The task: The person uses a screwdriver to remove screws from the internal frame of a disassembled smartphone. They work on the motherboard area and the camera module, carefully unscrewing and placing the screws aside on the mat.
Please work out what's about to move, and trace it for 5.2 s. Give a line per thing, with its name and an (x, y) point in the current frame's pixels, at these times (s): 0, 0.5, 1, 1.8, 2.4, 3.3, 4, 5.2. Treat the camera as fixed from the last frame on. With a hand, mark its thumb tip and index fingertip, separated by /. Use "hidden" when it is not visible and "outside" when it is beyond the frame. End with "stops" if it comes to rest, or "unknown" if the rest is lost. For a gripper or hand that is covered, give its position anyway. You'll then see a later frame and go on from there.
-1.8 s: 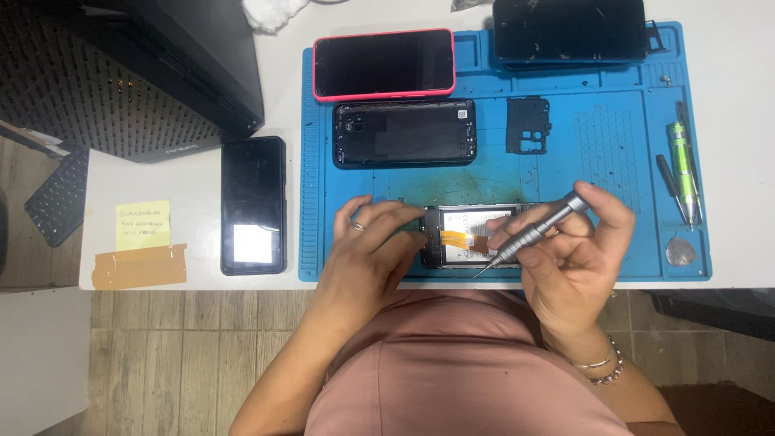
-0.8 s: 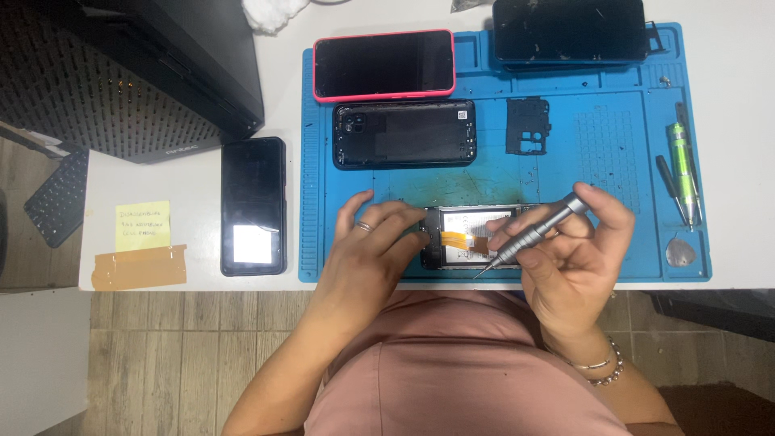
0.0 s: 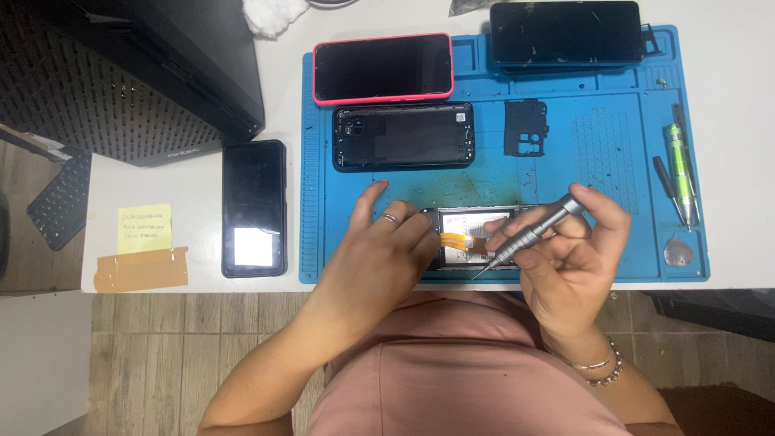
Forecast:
silver precision screwdriver: (530, 235) (530, 235) (530, 235) (530, 235) (530, 235) (450, 213) (435, 227) (427, 232)
left hand: (422, 245)/(426, 249) (408, 239)/(421, 244) (414, 242)/(423, 247) (399, 245)/(421, 244) (401, 241)/(420, 240) (434, 270)/(426, 218) stops
right hand: (525, 252)/(578, 195) (524, 251)/(578, 194) (523, 251)/(577, 194) (522, 252)/(576, 195) (522, 251)/(577, 196) (442, 232)/(476, 183) (445, 248)/(452, 206) (427, 249)/(435, 208)

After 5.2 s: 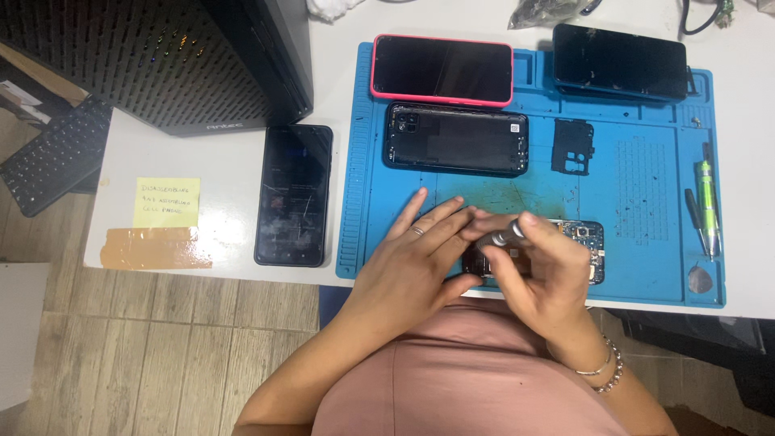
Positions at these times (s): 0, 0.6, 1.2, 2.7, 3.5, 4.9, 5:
silver precision screwdriver: (499, 237) (498, 235) (503, 232) (579, 240) stops
left hand: (477, 281)/(482, 221) (478, 281)/(481, 224) (478, 281)/(483, 224) (466, 224)/(472, 226) (488, 244)/(490, 245) (482, 255)/(484, 255) (480, 254)/(486, 251)
right hand: (488, 254)/(522, 214) (497, 252)/(519, 212) (487, 250)/(527, 203) (558, 253)/(637, 221) stops

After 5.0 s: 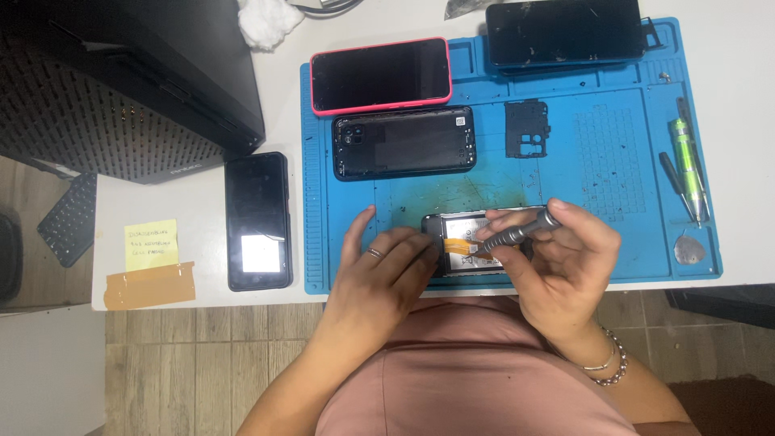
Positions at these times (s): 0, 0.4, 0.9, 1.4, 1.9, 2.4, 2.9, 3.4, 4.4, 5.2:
silver precision screwdriver: (513, 235) (513, 235) (513, 235) (511, 236) (473, 226) (463, 220) (437, 241) (454, 233) (448, 237) (449, 239)
left hand: (427, 258)/(432, 254) (426, 260)/(433, 258) (430, 261)/(432, 261) (426, 266)/(433, 264) (428, 277)/(429, 269) (423, 275)/(423, 268) (421, 276)/(423, 265) (424, 281)/(422, 270) (422, 281)/(426, 272) (423, 281)/(431, 272)
right hand: (497, 249)/(558, 210) (495, 249)/(556, 210) (497, 249)/(559, 210) (495, 252)/(554, 211) (464, 246)/(502, 197) (454, 239)/(489, 190) (434, 256)/(440, 223) (439, 252)/(467, 205) (441, 251)/(460, 197) (437, 257)/(455, 213)

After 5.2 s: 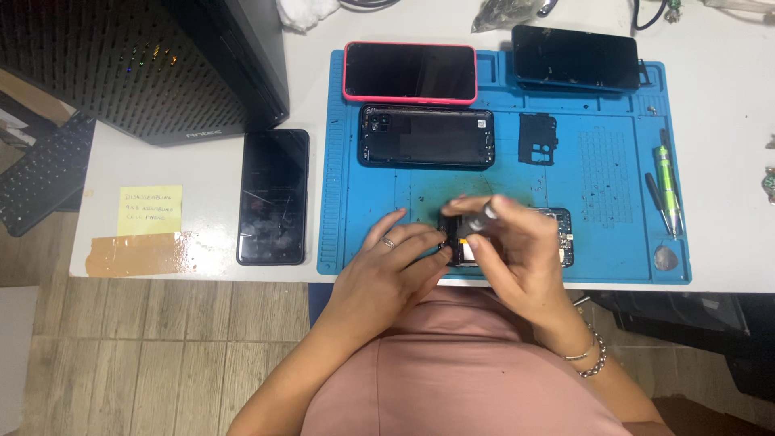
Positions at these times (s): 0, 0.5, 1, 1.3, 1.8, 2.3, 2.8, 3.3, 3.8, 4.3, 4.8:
silver precision screwdriver: (478, 222) (543, 204) (548, 209) (549, 209) (554, 209) (557, 208) (558, 207) (560, 207) (538, 201) (506, 191) (499, 192)
left hand: (440, 265)/(449, 257) (407, 202)/(410, 192) (410, 197)/(417, 204) (420, 179)/(421, 196) (414, 205)/(417, 202) (463, 222)/(467, 225) (458, 218)/(455, 229) (461, 223)/(460, 226) (460, 240)/(461, 234) (464, 253)/(455, 235) (461, 252)/(454, 237)
right hand: (462, 240)/(491, 196) (540, 215)/(598, 172) (542, 221)/(600, 178) (542, 220)/(598, 177) (543, 220)/(602, 181) (547, 222)/(605, 180) (548, 219)/(604, 179) (552, 220)/(606, 178) (524, 216)/(583, 178) (487, 210)/(536, 168) (484, 210)/(530, 169)

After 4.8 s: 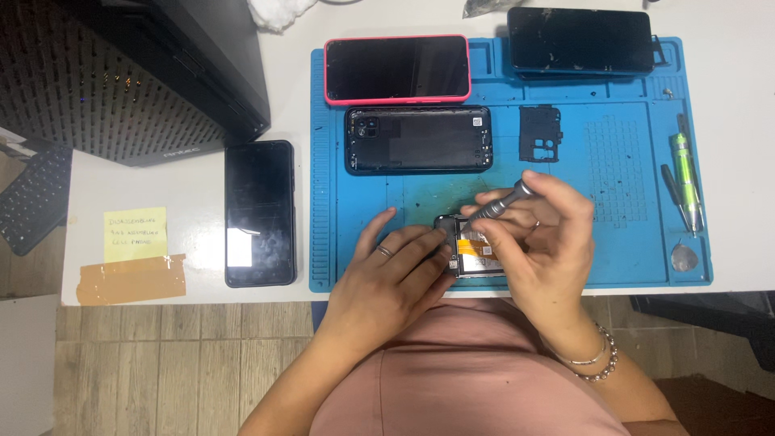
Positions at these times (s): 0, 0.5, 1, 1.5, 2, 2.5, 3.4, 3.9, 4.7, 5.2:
silver precision screwdriver: (495, 207) (489, 216) (485, 220) (477, 231) (484, 218) (482, 227) (474, 232) (494, 226) (501, 218) hidden
left hand: (457, 271)/(448, 255) (455, 272)/(446, 254) (455, 272)/(448, 254) (453, 273)/(447, 255) (454, 274)/(448, 254) (455, 273)/(447, 255) (451, 281)/(453, 258) (409, 217)/(420, 201) (421, 196)/(422, 197) (422, 201)/(421, 203)
right hand: (480, 225)/(528, 182) (482, 236)/(516, 195) (491, 231)/(516, 198) (475, 243)/(496, 211) (475, 241)/(512, 197) (470, 240)/(503, 205) (464, 242)/(493, 209) (477, 240)/(508, 204) (482, 234)/(529, 198) (469, 259)/(463, 257)

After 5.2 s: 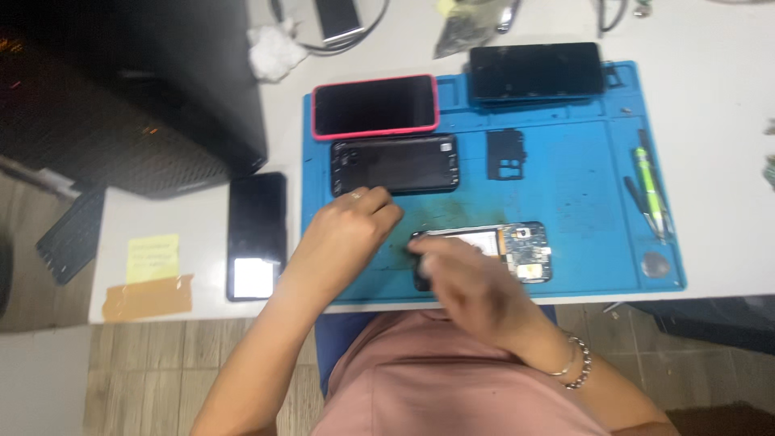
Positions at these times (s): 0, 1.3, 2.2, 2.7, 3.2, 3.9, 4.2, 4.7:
left hand: (391, 218)/(392, 220) (412, 224)/(410, 226) (426, 223)/(424, 229) (423, 226)/(428, 228) (413, 216)/(418, 211) (407, 219)/(410, 230) (416, 213)/(416, 221) (423, 230)/(427, 232)
right hand: (432, 268)/(425, 265) (491, 242)/(538, 204) stops

